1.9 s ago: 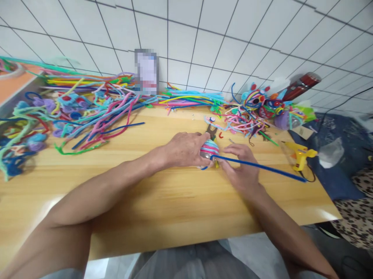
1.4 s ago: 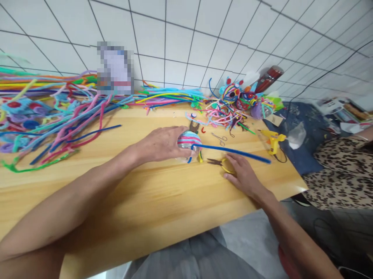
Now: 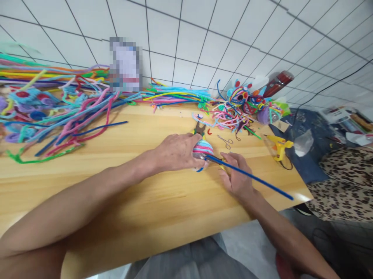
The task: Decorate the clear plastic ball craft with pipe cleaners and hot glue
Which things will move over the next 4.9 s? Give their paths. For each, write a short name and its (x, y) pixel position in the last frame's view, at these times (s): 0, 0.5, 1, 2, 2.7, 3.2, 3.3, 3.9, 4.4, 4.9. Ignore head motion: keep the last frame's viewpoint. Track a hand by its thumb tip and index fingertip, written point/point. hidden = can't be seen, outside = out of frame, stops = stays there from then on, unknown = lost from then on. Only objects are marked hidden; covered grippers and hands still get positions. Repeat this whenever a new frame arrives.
dark blue pipe cleaner: (249, 175) (249, 181) (250, 185) (243, 189) (239, 178) (251, 182) (259, 166) (258, 147) (250, 137) (245, 136)
yellow needle-nose pliers: (220, 161) (214, 159) (214, 159) (214, 159) (236, 162) hidden hidden hidden hidden (241, 166)
left hand: (207, 163)/(200, 147) (206, 163)/(200, 145) (205, 163)/(200, 146) (205, 163)/(200, 146) (205, 163)/(201, 147) (207, 162)/(202, 146) (208, 162)/(202, 147) (209, 161)/(205, 147) (209, 160)/(206, 148) (209, 162)/(207, 146)
right hand: (221, 168)/(220, 152) (216, 167)/(215, 150) (216, 167)/(213, 150) (213, 165)/(211, 156) (238, 170)/(237, 160) (218, 164)/(212, 160) (216, 157)/(211, 158) (215, 152)/(214, 155) (214, 150)/(219, 160) (239, 137)/(250, 153)

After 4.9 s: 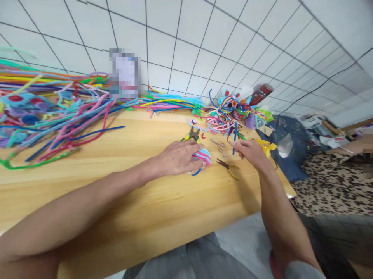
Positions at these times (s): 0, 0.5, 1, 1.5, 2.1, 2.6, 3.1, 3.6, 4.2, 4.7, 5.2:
clear plastic ball craft with blue ears: (200, 159) (200, 159) (197, 157) (196, 156) (193, 155) (211, 133) (205, 135) (204, 137) stops
dark blue pipe cleaner: (235, 139) (241, 153) stops
left hand: (204, 163)/(202, 149) (204, 162)/(203, 156) (202, 159)/(202, 156) (202, 157)/(201, 155) (201, 132)/(201, 144) (201, 134)/(207, 127) (204, 149)/(200, 131) (204, 151)/(198, 134) (202, 152)/(198, 137) (204, 150)/(198, 136) (203, 153)/(199, 136)
right hand: (230, 141)/(240, 155) (213, 169)/(214, 161) (196, 172)/(202, 149) (195, 170)/(197, 164) (192, 170)/(201, 155) (215, 138)/(221, 128) (210, 140)/(215, 131) (208, 143)/(213, 133) (207, 146)/(213, 135) (205, 145)/(211, 136) (212, 144)/(213, 135)

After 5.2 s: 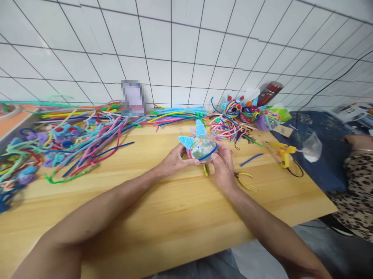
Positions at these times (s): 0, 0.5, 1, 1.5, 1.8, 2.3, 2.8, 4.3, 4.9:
clear plastic ball craft with blue ears: (203, 148) (203, 149) (203, 152) (203, 151) (203, 151) (202, 151) (200, 156) (195, 166) (195, 167)
left hand: (202, 163)/(200, 145) (201, 167)/(201, 142) (200, 170)/(201, 146) (202, 169)/(200, 144) (202, 171)/(199, 144) (202, 169)/(199, 144) (177, 140)/(180, 126) (193, 169)/(195, 163) (186, 171)/(193, 167)
right hand: (212, 153)/(214, 143) (215, 154)/(216, 144) (218, 150)/(218, 149) (212, 155)/(216, 147) (212, 155)/(215, 147) (211, 155)/(214, 147) (198, 164)/(210, 149) (188, 178)/(195, 157) (288, 168)/(288, 168)

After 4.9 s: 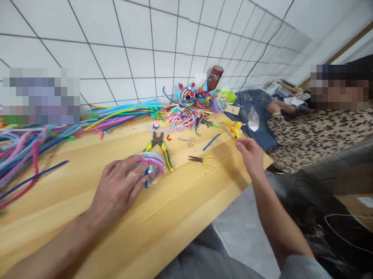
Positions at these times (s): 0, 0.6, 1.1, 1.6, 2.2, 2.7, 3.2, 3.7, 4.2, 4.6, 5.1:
yellow hot glue gun: (234, 127) (232, 126) (189, 144) (172, 157) (173, 158) (172, 160) (172, 160) (174, 158) (180, 154) (179, 156) (222, 122)
right hand: (236, 141)/(236, 141) (229, 131)/(232, 132) (189, 155)/(188, 154) (178, 163)/(175, 164) (179, 166)/(175, 162) (179, 166)/(176, 164) (178, 167)/(175, 163) (179, 165)/(176, 163) (182, 161)/(181, 162) (180, 164)/(181, 166) (222, 129)/(219, 131)

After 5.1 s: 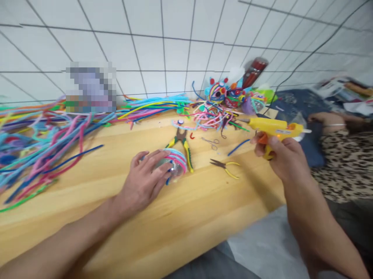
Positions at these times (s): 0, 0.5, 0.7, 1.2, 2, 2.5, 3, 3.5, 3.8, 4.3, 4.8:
yellow hot glue gun: (274, 129) (277, 138) stops
small metal scissors: (212, 143) (212, 143) (212, 143) (212, 143) (211, 141) (197, 156) (188, 174) (183, 169) stops

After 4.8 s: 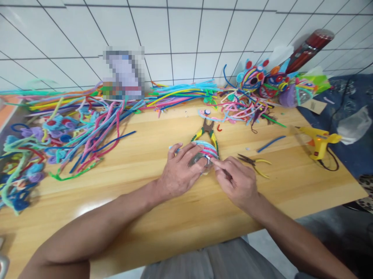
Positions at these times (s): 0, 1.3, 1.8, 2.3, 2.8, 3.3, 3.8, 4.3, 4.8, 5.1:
clear plastic ball craft with blue ears: (204, 156) (203, 158) (201, 155) (218, 141) (224, 140) (216, 143) (211, 143) (209, 149) stops
small metal scissors: (214, 162) (231, 145) stops
left hand: (200, 168)/(206, 161) (196, 166)/(202, 160) (200, 169)/(201, 158) (190, 167)/(176, 129) (225, 165)/(209, 131) (214, 162)/(207, 133) (214, 159)/(204, 133) (210, 160)/(202, 134) (213, 163)/(204, 133) (221, 171)/(207, 132)
right hand: (220, 165)/(208, 162) (199, 172)/(206, 143) (200, 172)/(209, 143) (223, 157)/(224, 133) (237, 150)/(227, 141) (228, 152)/(219, 145) (219, 156)/(217, 145) (226, 151)/(221, 149) (227, 151)/(222, 149) (229, 150)/(223, 150)

